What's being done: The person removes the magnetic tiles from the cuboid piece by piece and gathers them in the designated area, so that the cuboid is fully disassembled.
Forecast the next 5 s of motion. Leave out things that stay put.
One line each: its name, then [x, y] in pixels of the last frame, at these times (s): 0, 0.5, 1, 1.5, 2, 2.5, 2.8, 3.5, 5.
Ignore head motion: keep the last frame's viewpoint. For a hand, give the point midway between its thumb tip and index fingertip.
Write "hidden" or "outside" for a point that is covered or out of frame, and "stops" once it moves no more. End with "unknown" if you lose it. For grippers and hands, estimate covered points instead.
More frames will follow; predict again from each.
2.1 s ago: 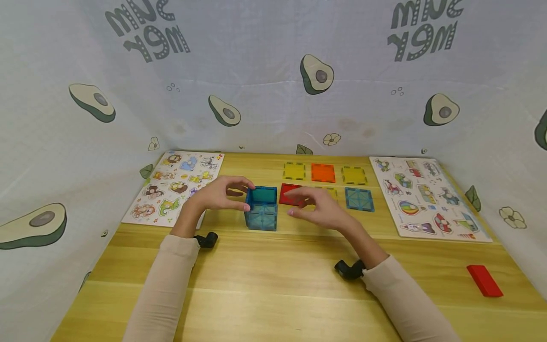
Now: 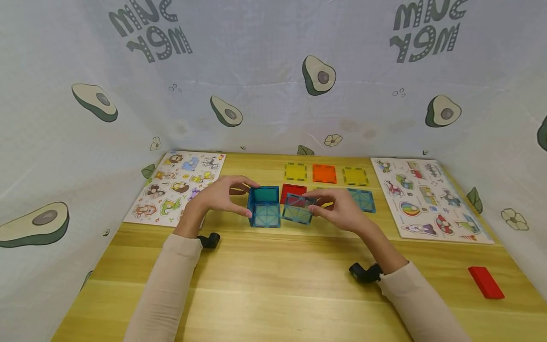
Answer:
light blue square magnetic tile: [298, 210] [300, 224] [294, 227] stops
dark blue square magnetic tile: [266, 195] [266, 195] [266, 195] [266, 195] [266, 195] [266, 195] [266, 195] [262, 195] [311, 198]
right hand: [315, 205] [315, 217] [306, 229] [304, 226] [300, 207] [293, 195] [289, 194] [276, 190] [332, 194]

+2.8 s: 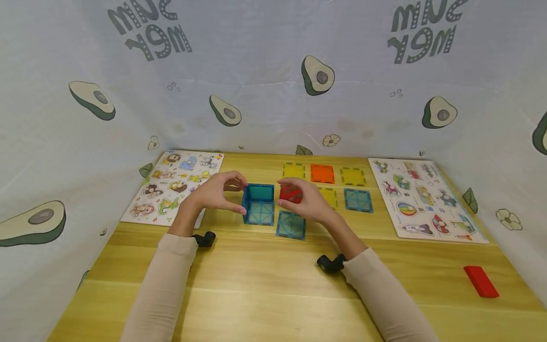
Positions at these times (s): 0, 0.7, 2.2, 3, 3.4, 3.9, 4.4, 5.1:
dark blue square magnetic tile: [262, 193] [261, 193] [310, 197] [330, 220] [332, 226] stops
right hand: [288, 193] [274, 190] [330, 194] [345, 221] [346, 230] [342, 223] [334, 212] [298, 203]

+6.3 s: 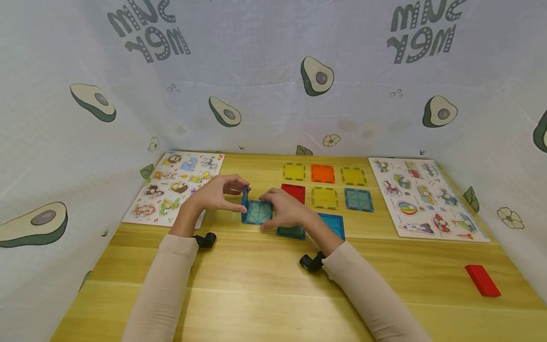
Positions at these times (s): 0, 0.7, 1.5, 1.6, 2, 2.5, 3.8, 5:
light blue square magnetic tile: [258, 213] [258, 214] [309, 206] [319, 207] [349, 214] [365, 226] stops
dark blue square magnetic tile: [244, 203] [243, 203] [244, 204] [245, 204] [247, 202] [248, 201] [257, 204] [292, 259]
left hand: [257, 199] [256, 200] [257, 200] [257, 200] [259, 199] [260, 201] [272, 201] [307, 262]
right hand: [269, 214] [268, 214] [319, 208] [329, 208] [359, 216] [374, 227] stops

